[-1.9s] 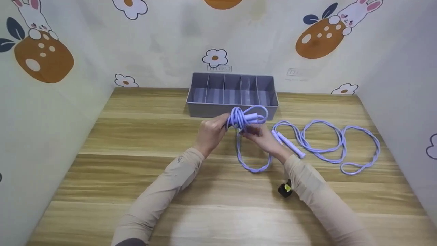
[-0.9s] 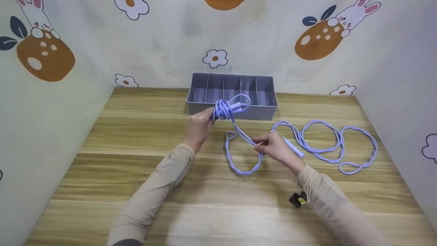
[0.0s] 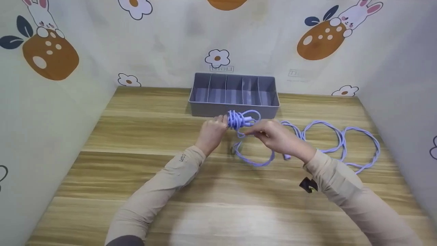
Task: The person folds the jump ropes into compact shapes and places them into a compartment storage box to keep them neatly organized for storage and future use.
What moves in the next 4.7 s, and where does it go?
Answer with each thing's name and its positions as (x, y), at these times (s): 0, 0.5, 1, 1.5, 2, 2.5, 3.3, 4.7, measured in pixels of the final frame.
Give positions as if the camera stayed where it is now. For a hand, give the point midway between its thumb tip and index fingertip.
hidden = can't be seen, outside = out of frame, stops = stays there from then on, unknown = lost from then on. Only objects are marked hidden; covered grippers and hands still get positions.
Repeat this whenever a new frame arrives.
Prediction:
lavender jump rope: (238, 122) (250, 139) (252, 144) (250, 147) (247, 136) (243, 127) (236, 120) (236, 127)
left hand: (220, 121) (236, 135) (239, 137) (237, 139) (233, 134) (230, 128) (222, 121) (221, 129)
right hand: (246, 136) (251, 129) (251, 127) (252, 129) (246, 124) (245, 132) (240, 149) (248, 159)

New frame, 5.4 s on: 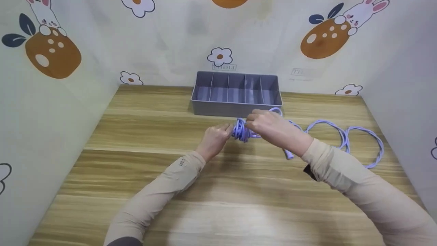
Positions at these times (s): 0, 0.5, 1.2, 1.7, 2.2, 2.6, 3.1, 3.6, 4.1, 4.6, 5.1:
lavender jump rope: (241, 131) (249, 134) (249, 138) (250, 134) (248, 129) (246, 127) (246, 132) (248, 136) (248, 136) (247, 136) (247, 130)
left hand: (228, 131) (233, 134) (235, 136) (236, 137) (235, 135) (235, 136) (237, 142) (238, 149) (239, 152) (238, 151) (239, 148)
right hand: (252, 127) (252, 117) (249, 122) (251, 128) (257, 128) (254, 135) (262, 126) (260, 126) (263, 125) (260, 127) (258, 128)

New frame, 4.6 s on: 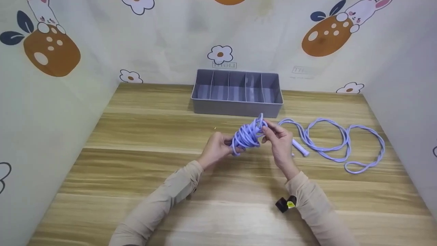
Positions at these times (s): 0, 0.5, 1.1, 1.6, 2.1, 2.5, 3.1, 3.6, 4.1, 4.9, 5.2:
lavender jump rope: (248, 135) (248, 129) (248, 123) (238, 113) (243, 104) (242, 87) (234, 84) (234, 85) (233, 86) (233, 92) (234, 91)
left hand: (239, 150) (240, 147) (242, 141) (235, 129) (240, 123) (238, 103) (231, 98) (230, 99) (228, 92) stops
right hand: (261, 126) (259, 127) (252, 127) (238, 135) (242, 120) (242, 100) (235, 92) (232, 89) stops

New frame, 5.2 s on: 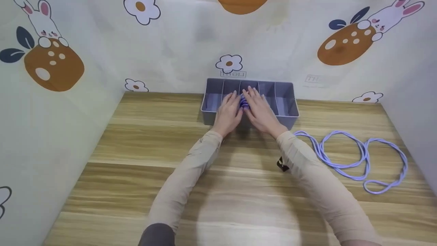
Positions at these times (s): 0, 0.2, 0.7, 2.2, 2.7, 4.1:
left hand: (238, 104) (240, 106) (235, 132) unknown
right hand: (242, 102) (248, 109) (277, 135) (358, 188) (357, 179) (356, 177)

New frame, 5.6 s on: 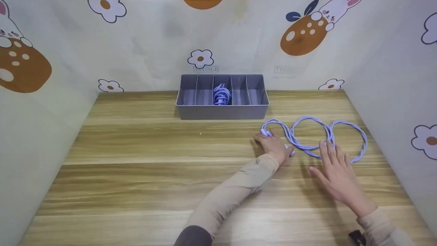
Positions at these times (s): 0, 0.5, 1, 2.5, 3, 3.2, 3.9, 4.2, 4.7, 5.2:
lavender jump rope: (311, 144) (311, 144) (308, 144) (303, 144) (302, 144) (302, 144) (310, 142) (312, 146) (310, 145) (307, 146)
left hand: (280, 140) (265, 138) (252, 138) (238, 134) (236, 133) (236, 134) (233, 134) (236, 138) (235, 143) (242, 147)

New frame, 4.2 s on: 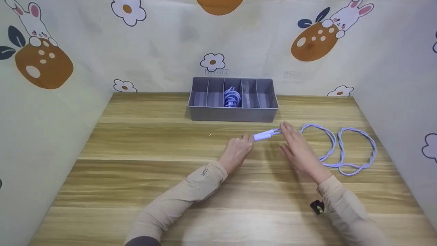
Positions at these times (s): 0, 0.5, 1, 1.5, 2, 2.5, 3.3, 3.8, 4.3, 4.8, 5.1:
lavender jump rope: (321, 148) (319, 148) (317, 148) (316, 148) (316, 148) (315, 148) (315, 146) (307, 146) (296, 146) (293, 146) (291, 140)
left hand: (245, 139) (244, 145) (251, 149) (248, 145) (243, 143) (243, 147) (244, 144) (242, 138) (237, 131) (240, 134) (248, 143)
right hand: (279, 136) (268, 137) (265, 136) (265, 133) (265, 131) (267, 131) (267, 126) (272, 121) (264, 136) (252, 151) (251, 153)

